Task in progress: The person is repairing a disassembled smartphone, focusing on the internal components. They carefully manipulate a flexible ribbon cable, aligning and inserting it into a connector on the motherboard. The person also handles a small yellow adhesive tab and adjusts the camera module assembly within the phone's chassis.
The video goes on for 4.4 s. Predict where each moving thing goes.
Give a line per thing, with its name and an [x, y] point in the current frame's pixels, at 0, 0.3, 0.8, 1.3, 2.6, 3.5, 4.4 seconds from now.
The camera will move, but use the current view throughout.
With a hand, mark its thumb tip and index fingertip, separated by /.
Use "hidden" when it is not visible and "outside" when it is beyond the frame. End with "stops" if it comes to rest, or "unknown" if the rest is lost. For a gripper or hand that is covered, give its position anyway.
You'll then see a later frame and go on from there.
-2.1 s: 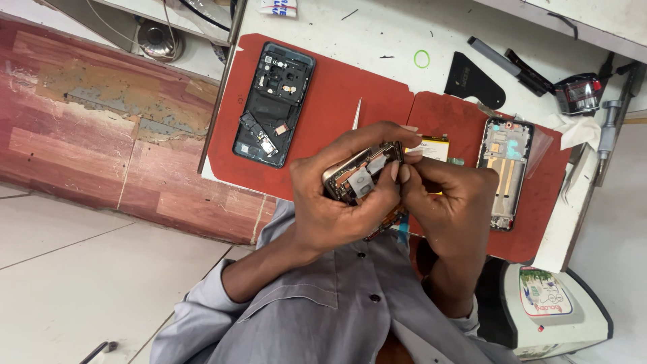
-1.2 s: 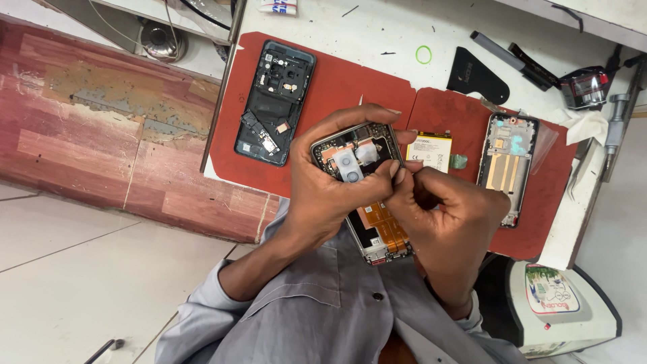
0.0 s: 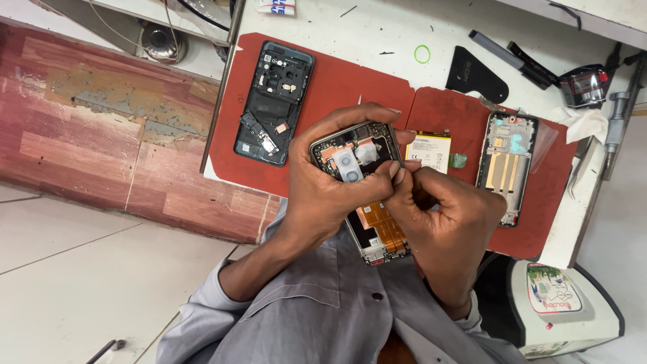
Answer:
open smartphone with orange ribbon cable: [368, 194] [368, 194] [376, 189] [374, 190] [362, 162] [376, 167] [381, 184]
left hand: [389, 169]/[391, 114] [390, 169]/[393, 115] [388, 148]/[394, 112] [378, 134]/[395, 116] [285, 65]/[363, 58] [340, 121]/[386, 79] [370, 127]/[397, 92]
right hand: [396, 171]/[402, 184] [395, 173]/[402, 180] [407, 160]/[414, 186] [400, 159]/[404, 181] [436, 198]/[411, 163] [398, 187]/[388, 162] [394, 195]/[385, 175]

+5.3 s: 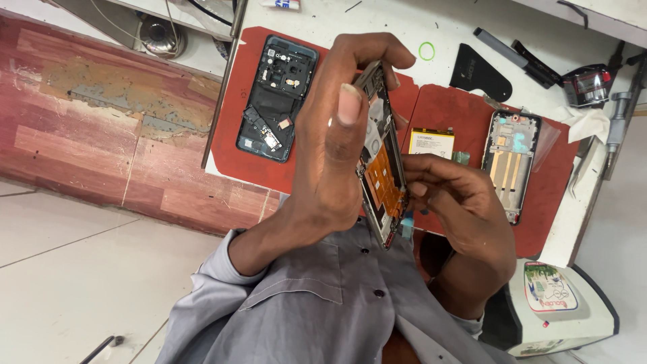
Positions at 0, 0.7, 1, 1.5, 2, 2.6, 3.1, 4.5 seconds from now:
open smartphone with orange ribbon cable: [381, 160] [346, 154] [346, 160] [347, 162] [388, 164] [422, 197] [414, 193] [419, 181]
left hand: [337, 99]/[394, 75] [208, 136]/[282, 81] [202, 141]/[272, 100] [212, 155]/[271, 101] [286, 143]/[350, 79] [408, 187]/[405, 139] [443, 171]/[442, 135] [448, 160]/[446, 109]
right hand: [418, 188]/[397, 164] [453, 199]/[433, 145] [453, 203]/[437, 153] [454, 197]/[439, 153] [456, 187]/[470, 123] [439, 260]/[478, 154] [433, 273]/[462, 167] [439, 256]/[486, 160]

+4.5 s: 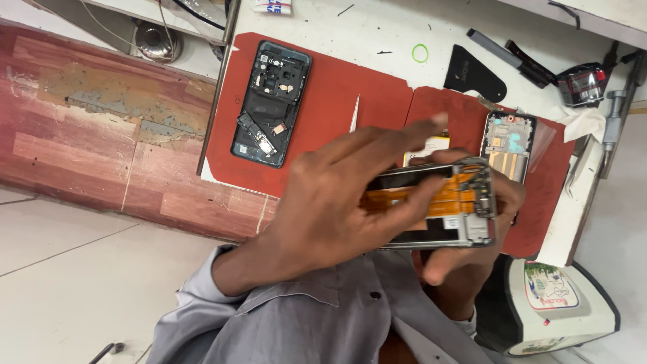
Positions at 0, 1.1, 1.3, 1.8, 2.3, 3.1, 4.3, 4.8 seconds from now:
open smartphone with orange ribbon cable: [406, 202] [434, 208] [429, 215] [422, 216] [425, 207] [441, 209] [404, 192] [375, 203]
left hand: [435, 184]/[431, 128] [389, 179]/[383, 162] [402, 184]/[391, 163] [417, 190]/[399, 170] [405, 182]/[388, 164] [397, 186]/[395, 157] [411, 249]/[369, 102] [366, 258]/[349, 187]
right hand: [429, 282]/[481, 173] [478, 282]/[520, 166] [462, 288]/[505, 164] [461, 291]/[491, 172] [467, 282]/[482, 163] [476, 283]/[520, 178] [481, 246]/[450, 141] [439, 172]/[433, 130]

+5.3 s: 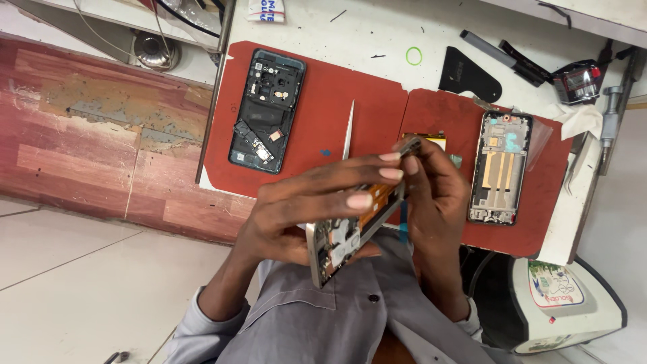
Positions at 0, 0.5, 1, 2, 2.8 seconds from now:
open smartphone with orange ribbon cable: [364, 214] [210, 151] [333, 146] [367, 150] [377, 141]
yellow-edged phone battery: [433, 143] [433, 143] [426, 198] [422, 200] [359, 212]
left hand: [371, 260]/[366, 201] [176, 185]/[235, 89] [273, 118]/[319, 65] [317, 121]/[346, 66] [321, 132]/[356, 68]
right hand: [410, 158]/[397, 145] [477, 155]/[491, 149] [463, 169]/[469, 160] [456, 171]/[480, 145] [395, 186]/[412, 150]

